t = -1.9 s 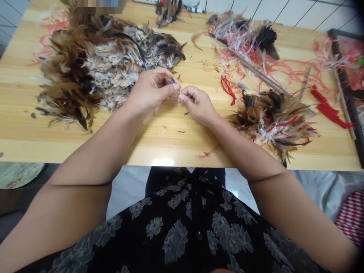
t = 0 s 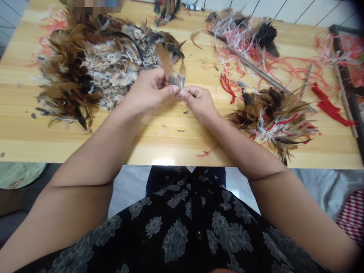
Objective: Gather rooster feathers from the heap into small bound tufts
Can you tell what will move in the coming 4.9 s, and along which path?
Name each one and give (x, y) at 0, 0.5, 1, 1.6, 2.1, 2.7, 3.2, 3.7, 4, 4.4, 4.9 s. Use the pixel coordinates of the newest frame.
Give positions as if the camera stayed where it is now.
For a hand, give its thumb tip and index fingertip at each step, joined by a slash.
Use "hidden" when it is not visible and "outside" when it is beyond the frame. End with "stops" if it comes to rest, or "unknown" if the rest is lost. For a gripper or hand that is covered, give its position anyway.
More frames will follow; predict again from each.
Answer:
right hand: (164, 84)/(176, 98) (168, 94)/(179, 101) (171, 87)/(180, 97) (170, 86)/(178, 98) (169, 88)/(175, 98) (168, 86)/(176, 97) (168, 82)/(174, 97) (169, 80)/(178, 96) (166, 79)/(178, 97) (164, 86)/(178, 99) (166, 87)/(179, 99)

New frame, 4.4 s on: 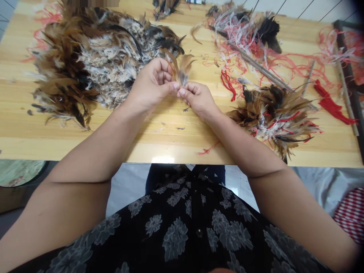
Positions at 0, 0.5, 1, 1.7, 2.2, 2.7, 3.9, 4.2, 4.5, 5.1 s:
small tuft of brown rooster feathers: (181, 72) (182, 72) (170, 66) (169, 67) (174, 67) (177, 64) (193, 60) (197, 59) (196, 59) (190, 61)
left hand: (189, 81)/(172, 74) (188, 83)/(174, 85) stops
right hand: (163, 82)/(178, 96) (166, 83)/(178, 97) (163, 86)/(175, 98) (162, 88)/(174, 97) (166, 89)/(178, 99) (167, 80)/(183, 94) (175, 66)/(187, 88) (181, 59)/(189, 85) (181, 62)/(187, 86) (174, 72)/(182, 89)

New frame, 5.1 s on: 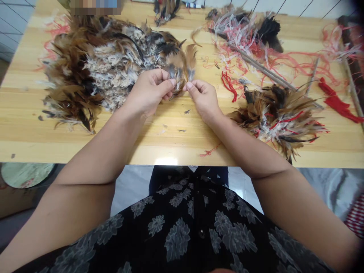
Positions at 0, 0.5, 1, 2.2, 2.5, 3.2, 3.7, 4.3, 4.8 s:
small tuft of brown rooster feathers: (190, 64) (183, 68) (189, 67) (188, 69) (185, 71) (189, 68) (182, 71) (178, 73) (176, 69)
left hand: (184, 78)/(165, 86) (188, 88)/(171, 90) (189, 85)/(175, 87) (189, 78)/(172, 79) (191, 87)/(174, 82) (193, 88)/(174, 79) (192, 91)/(170, 84) (186, 94)/(178, 91) (186, 91)/(178, 90)
right hand: (175, 75)/(183, 92) (171, 86)/(181, 95) (172, 80)/(181, 94) (172, 81)/(179, 96) (166, 85)/(178, 97) (178, 82)/(182, 95) (169, 89)/(178, 98) (169, 91)/(179, 102) (166, 91)/(177, 100)

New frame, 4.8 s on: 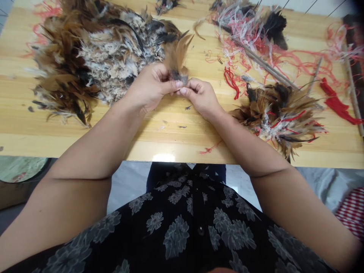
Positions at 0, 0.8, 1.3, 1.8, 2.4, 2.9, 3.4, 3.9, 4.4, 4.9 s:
small tuft of brown rooster feathers: (178, 61) (193, 58) (190, 60) (186, 64) (183, 65) (177, 62) (179, 60) (192, 59) (190, 61) (185, 64)
left hand: (188, 86)/(179, 84) (173, 89)/(167, 88) (186, 76)/(168, 80) (189, 80)/(171, 80) (192, 84)/(176, 85) (190, 83)/(173, 83) (189, 81)/(174, 83) (176, 94)/(173, 92) (172, 81)/(172, 79) (189, 78)/(176, 78)
right hand: (167, 85)/(177, 95) (183, 66)/(184, 87) (176, 69)/(181, 90) (166, 81)/(179, 93) (168, 88)/(180, 99) (164, 87)/(177, 96) unknown

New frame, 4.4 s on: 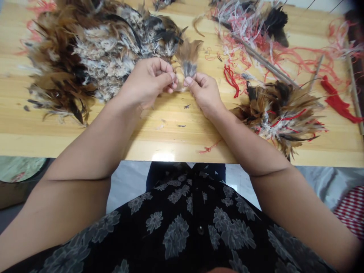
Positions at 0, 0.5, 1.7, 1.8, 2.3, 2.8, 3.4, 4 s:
small tuft of brown rooster feathers: (189, 58) (184, 61) (181, 64) (178, 63) (175, 58) (193, 55) (192, 58) (189, 60)
left hand: (171, 79)/(171, 77) (188, 76)/(174, 76) (193, 90)/(177, 86) (193, 90)/(177, 88) (196, 82)/(177, 84) (178, 93)/(175, 87) (182, 69)/(168, 71) (192, 79)/(172, 73)
right hand: (175, 69)/(183, 87) (166, 73)/(186, 91) (164, 86)/(179, 95) (162, 87)/(179, 96) (164, 85)/(181, 93) (176, 67)/(188, 84) (175, 69)/(185, 87) (171, 79)/(181, 91)

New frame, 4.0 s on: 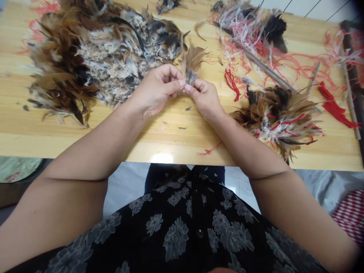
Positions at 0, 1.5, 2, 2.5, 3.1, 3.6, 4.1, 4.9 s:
small tuft of brown rooster feathers: (191, 64) (177, 59) (180, 62) (197, 60) (198, 59) (193, 61) (191, 66) (201, 57)
left hand: (194, 82)/(174, 76) (188, 78)/(172, 82) (191, 77)/(174, 82) (176, 78)/(168, 71) (172, 69)/(178, 75) (181, 80)/(180, 83) (182, 81)/(185, 85) (177, 69)/(173, 72)
right hand: (173, 81)/(182, 93) (167, 84)/(182, 92) (166, 84)/(183, 94) (180, 63)/(191, 84) (184, 62)/(187, 85) (179, 67)/(185, 89) (170, 85)/(183, 94) (182, 64)/(191, 85)

